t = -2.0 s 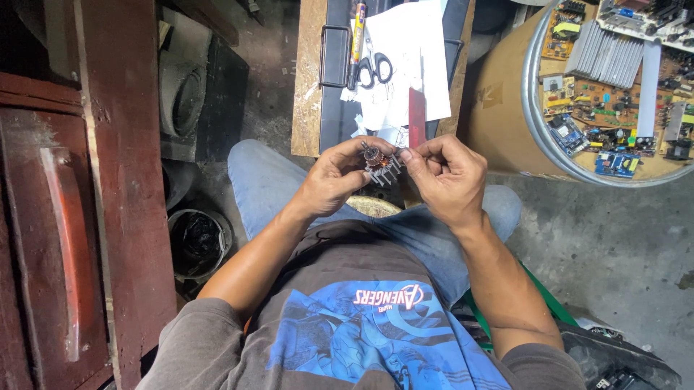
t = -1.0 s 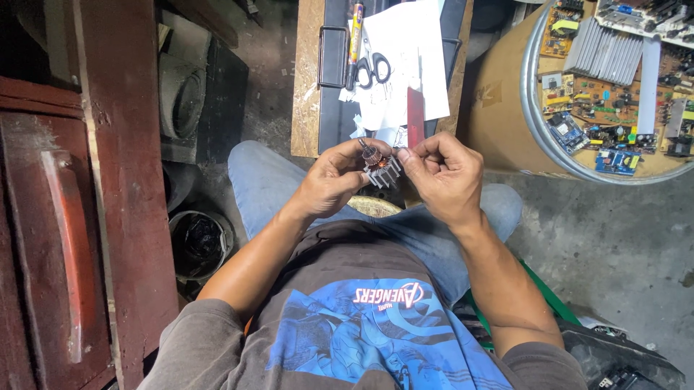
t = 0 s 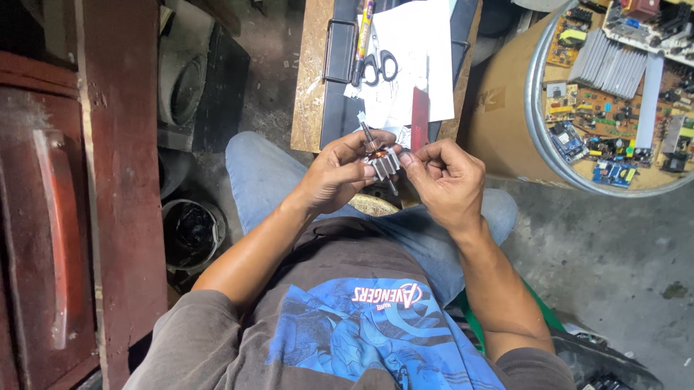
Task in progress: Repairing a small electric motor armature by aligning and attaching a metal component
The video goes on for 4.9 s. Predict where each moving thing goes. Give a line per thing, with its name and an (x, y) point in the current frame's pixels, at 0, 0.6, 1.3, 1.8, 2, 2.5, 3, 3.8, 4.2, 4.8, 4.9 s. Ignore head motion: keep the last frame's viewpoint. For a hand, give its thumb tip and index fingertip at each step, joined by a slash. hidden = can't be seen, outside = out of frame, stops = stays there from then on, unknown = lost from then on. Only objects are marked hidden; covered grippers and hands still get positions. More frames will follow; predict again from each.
small motor armature: (383, 164) (380, 165) (380, 164) (380, 160) (378, 155) (379, 151) (381, 146) (378, 145) (371, 141) (385, 152) (385, 155)
left hand: (375, 171)/(390, 139) (369, 172)/(388, 141) (370, 172)/(388, 141) (366, 166)/(386, 137) (364, 160)/(386, 132) (365, 155)/(387, 131) (364, 152)/(381, 127) (368, 154)/(368, 123) (356, 141)/(361, 123) (371, 152)/(372, 130) (372, 154)/(373, 133)
right hand: (404, 155)/(414, 164) (404, 156)/(411, 165) (404, 156)/(411, 166) (401, 163)/(405, 167) (402, 166)/(395, 161) (401, 173)/(392, 165) (408, 177)/(399, 166) (400, 168)/(413, 168) (387, 176)/(394, 183) (397, 168)/(406, 157) (396, 168)/(404, 161)

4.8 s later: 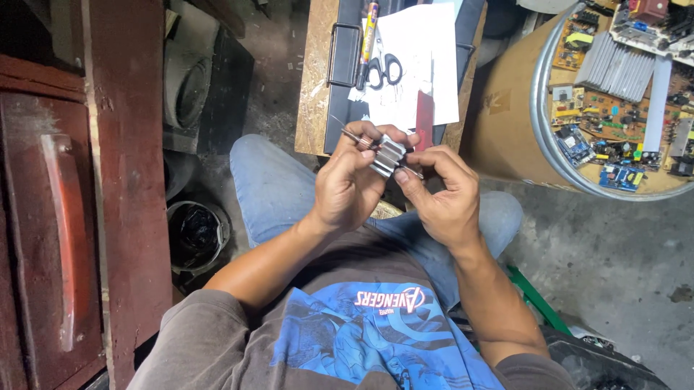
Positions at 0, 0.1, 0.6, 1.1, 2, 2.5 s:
small motor armature: (386, 155) (386, 159) (386, 165) (385, 167) (378, 166) (390, 176)
left hand: (372, 155)/(373, 134) (374, 158)/(374, 136) (373, 164)/(376, 144) (372, 167)/(375, 148) (402, 182)/(396, 145) (406, 195)/(407, 167)
right hand: (398, 171)/(407, 160) (397, 171)/(405, 164) (400, 175)/(403, 177) (401, 172)/(399, 176) (413, 171)/(411, 177) (397, 176)/(398, 154)

